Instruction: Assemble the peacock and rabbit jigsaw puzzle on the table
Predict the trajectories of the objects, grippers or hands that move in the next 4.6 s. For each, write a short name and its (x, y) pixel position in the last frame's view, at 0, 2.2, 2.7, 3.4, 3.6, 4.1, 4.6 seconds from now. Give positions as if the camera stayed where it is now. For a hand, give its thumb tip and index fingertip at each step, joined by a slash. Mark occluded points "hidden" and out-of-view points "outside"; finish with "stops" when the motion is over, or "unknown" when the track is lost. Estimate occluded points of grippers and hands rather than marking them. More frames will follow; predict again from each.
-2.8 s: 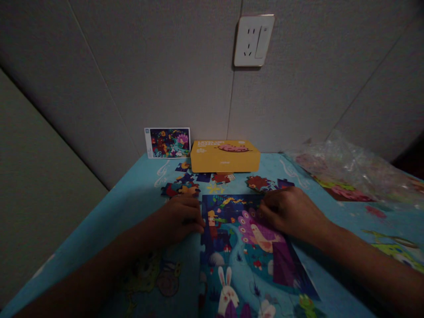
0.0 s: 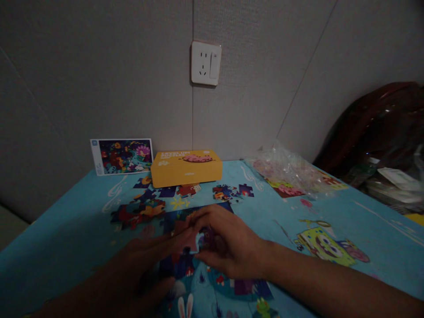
red-brown puzzle piece: (187, 238) (176, 233) hidden hidden hidden hidden hidden
puzzle piece with blue patterned back: (221, 192) (219, 200) (214, 218) (197, 247) (190, 246) (187, 244) (184, 266)
dark multicolored puzzle piece: (231, 192) (231, 192) (231, 192) (231, 192) (231, 192) (225, 195) (190, 254)
left hand: (167, 274)/(184, 228) (170, 258)/(179, 220) (175, 235)/(172, 208) (182, 247)/(181, 226) (183, 256)/(182, 232) (182, 249)/(179, 229) (181, 271)/(188, 227)
right hand: (202, 252)/(194, 231) (221, 212)/(214, 198) (211, 233)/(207, 208) (202, 265)/(190, 238) (197, 248)/(190, 223) (229, 203)/(227, 192) (191, 259)/(188, 235)

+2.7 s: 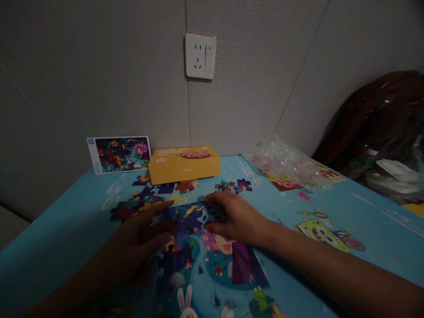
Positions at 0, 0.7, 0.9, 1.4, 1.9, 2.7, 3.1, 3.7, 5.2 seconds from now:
red-brown puzzle piece: hidden hidden hidden hidden hidden (179, 240) (206, 198) hidden hidden
puzzle piece with blue patterned back: (212, 213) (195, 240) (187, 239) (185, 238) (182, 259) (183, 254) (216, 194) (221, 196) hidden
dark multicolored puzzle piece: (225, 187) (225, 187) (225, 187) (223, 190) (184, 246) (185, 240) (220, 191) hidden hidden
orange and teal puzzle piece: (152, 206) (152, 206) (152, 206) (152, 206) (152, 206) (152, 206) (154, 207) (158, 207) (211, 196)
left hand: (173, 229)/(170, 204) (180, 241)/(180, 221) (181, 250)/(181, 227) (181, 242)/(178, 224) (180, 264)/(186, 222) (177, 271)/(184, 214) (160, 220)/(161, 195) (160, 218)/(153, 200) (175, 241)/(174, 247)
right hand: (210, 227)/(205, 203) (200, 258)/(188, 232) (195, 242)/(188, 218) (227, 198)/(226, 187) (189, 252)/(186, 229) (191, 249)/(190, 236) (217, 194)/(216, 191) (212, 201)/(209, 188) (194, 233)/(196, 231)

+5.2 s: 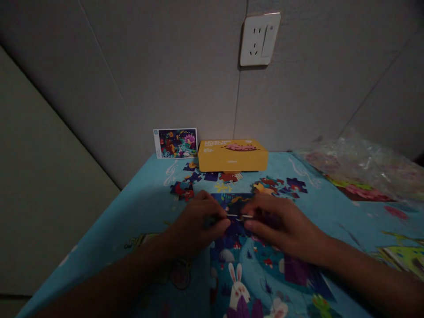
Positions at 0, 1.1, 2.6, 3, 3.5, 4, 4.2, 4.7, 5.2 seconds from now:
dark teal and red puzzle piece: (179, 189) (179, 189) (258, 188) (260, 189) (259, 189) (258, 189) (259, 189) (258, 189) (258, 185)
navy puzzle piece: (194, 178) (194, 178) (194, 183) (192, 184) (193, 181) (190, 186) stops
left hand: (227, 222)/(225, 227) (231, 224)/(232, 218) (196, 192)/(196, 169) (191, 187)/(192, 173) (187, 187)/(189, 173) (195, 183)/(187, 165) (202, 181)/(195, 162) (208, 175)/(205, 154) (208, 176)/(212, 160)
right hand: (246, 219)/(246, 219) (249, 252)/(227, 241) (265, 191)/(258, 191) (269, 189)/(261, 190) (265, 192)/(263, 184) (262, 192)/(261, 183) (263, 190)/(262, 184) (265, 192)/(263, 184) (269, 190)/(264, 179)

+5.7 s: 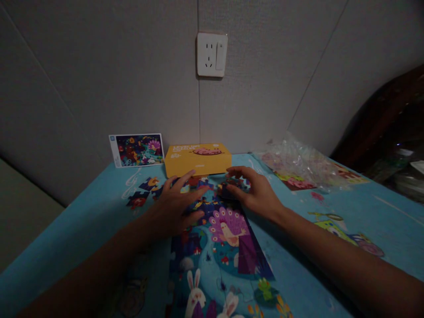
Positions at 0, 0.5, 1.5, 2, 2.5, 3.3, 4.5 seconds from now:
left hand: (198, 210)/(207, 189) (194, 204)/(199, 181) (195, 210)/(198, 189) (203, 228)/(213, 193) (192, 197)/(193, 177) (193, 196)/(191, 172) (201, 209)/(210, 186)
right hand: (228, 188)/(226, 174) (233, 187)/(228, 176) (229, 197)/(227, 184) (223, 201)/(219, 182) (229, 199)/(229, 187) (230, 194)/(230, 177) (230, 197)/(227, 175)

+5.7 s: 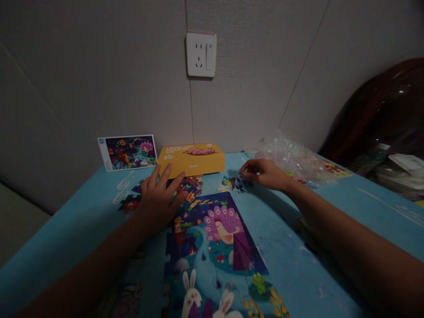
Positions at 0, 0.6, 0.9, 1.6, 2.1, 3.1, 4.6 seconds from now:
purple edge puzzle piece: (249, 176) (246, 178) (247, 177) hidden hidden hidden (222, 182)
left hand: (184, 192)/(183, 174) (217, 269)/(234, 228) (220, 282)/(237, 231) (187, 208)/(193, 202) (163, 181)/(163, 187) (162, 214)/(166, 209) (166, 197)/(163, 202)
right hand: (245, 176)/(242, 175) (248, 169)/(246, 166) (249, 184)/(236, 169) (252, 184)/(244, 162) (250, 181)/(244, 169) (221, 186)/(224, 180) (220, 207)/(219, 202)

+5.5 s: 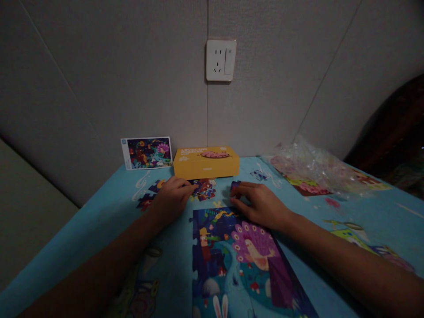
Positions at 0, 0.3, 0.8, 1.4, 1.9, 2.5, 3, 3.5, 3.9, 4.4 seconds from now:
brown and white puzzle piece: (205, 188) (203, 187) (204, 188) (204, 188) (228, 188) (236, 186) hidden hidden hidden hidden
orange and yellow puzzle piece: hidden hidden hidden hidden hidden (203, 194) (212, 198) (214, 198) (215, 199) (235, 188)
left hand: (190, 191)/(197, 188) (192, 189)/(200, 185) (204, 197)/(202, 181) (196, 191)/(199, 189) (205, 197)/(205, 186) (197, 196)/(195, 194) (207, 206)/(214, 208) (207, 206)/(210, 205) (206, 214)/(213, 215) (197, 196)/(198, 190)
right hand: (233, 201)/(232, 203) (228, 203)/(223, 184) (240, 188)/(237, 183) (235, 190)/(233, 183) (236, 188)/(233, 193) (236, 189)/(234, 184) (223, 210)/(217, 204) (245, 187)/(240, 187) (221, 206)/(215, 201) (246, 185)/(240, 184)

